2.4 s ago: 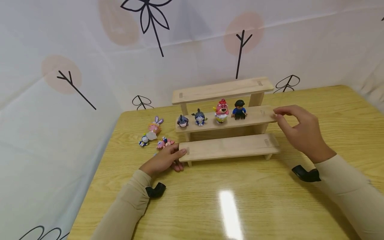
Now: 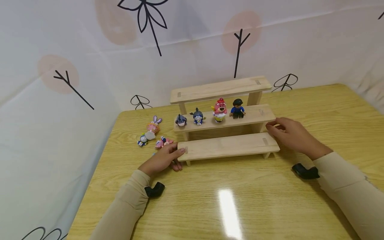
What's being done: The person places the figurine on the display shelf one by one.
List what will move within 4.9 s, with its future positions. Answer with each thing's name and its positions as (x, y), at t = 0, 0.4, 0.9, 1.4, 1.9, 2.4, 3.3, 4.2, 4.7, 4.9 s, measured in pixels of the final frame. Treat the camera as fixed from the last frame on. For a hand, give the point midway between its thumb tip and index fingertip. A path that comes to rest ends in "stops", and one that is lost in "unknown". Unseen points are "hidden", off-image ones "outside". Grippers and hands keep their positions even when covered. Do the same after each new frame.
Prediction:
small round pink figurine: (309, 140) (309, 140) (309, 140) (309, 140) (309, 140) (309, 141) (294, 124) (263, 108) stops
right hand: (273, 126) (282, 122) (288, 124) (291, 124) (300, 123) (305, 135) (295, 124) (268, 108) (266, 109) (264, 107)

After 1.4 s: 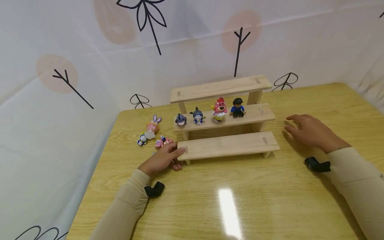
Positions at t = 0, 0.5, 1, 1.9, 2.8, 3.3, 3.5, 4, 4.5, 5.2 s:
small round pink figurine: hidden (307, 140) (309, 140) (295, 123) (263, 108) (262, 109) stops
right hand: (291, 123) (301, 122) (305, 135) (295, 124) (268, 107) (266, 108) (264, 106) (270, 103) (281, 121) (272, 141)

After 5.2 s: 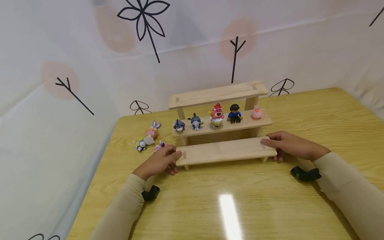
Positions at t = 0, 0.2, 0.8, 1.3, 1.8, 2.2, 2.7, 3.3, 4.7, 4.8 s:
left hand: (185, 154) (175, 142) (163, 139) (168, 146) (168, 144) (169, 145) stops

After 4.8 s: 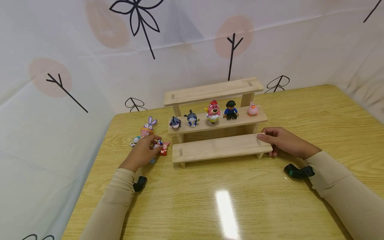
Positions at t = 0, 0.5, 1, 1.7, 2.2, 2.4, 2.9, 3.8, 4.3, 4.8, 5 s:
blue and white figurine with pink hat: (158, 145) (159, 145) (159, 145) (158, 143) (157, 137) (157, 137) (157, 136) (158, 139) (161, 138) (163, 136) (165, 137)
left hand: (168, 143) (169, 143) (169, 143) (168, 142) (167, 135) (167, 134) (167, 134) (167, 134) (169, 136) (172, 134) (173, 134)

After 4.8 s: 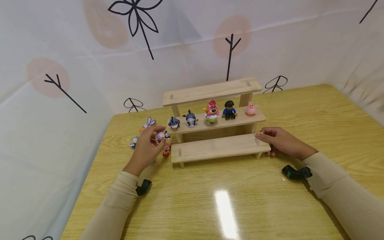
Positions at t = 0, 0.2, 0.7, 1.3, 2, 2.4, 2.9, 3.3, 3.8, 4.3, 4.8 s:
blue and white figurine with pink hat: (162, 137) (163, 137) (161, 135) (166, 131) (222, 136) (237, 137) (241, 142) (243, 143) (244, 143) (244, 144) (251, 142)
left hand: (171, 134) (172, 134) (169, 132) (175, 129) (231, 133) (248, 134) (250, 139) (252, 141) (251, 142) (255, 144) (261, 141)

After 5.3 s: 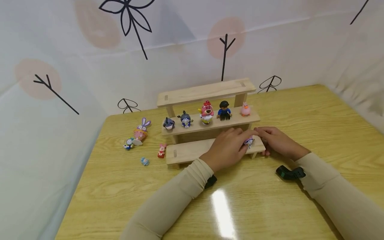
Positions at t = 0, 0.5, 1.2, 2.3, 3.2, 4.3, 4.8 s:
left hand: (259, 140) (260, 136) (259, 136) (223, 137) (163, 110) (150, 126) (150, 128)

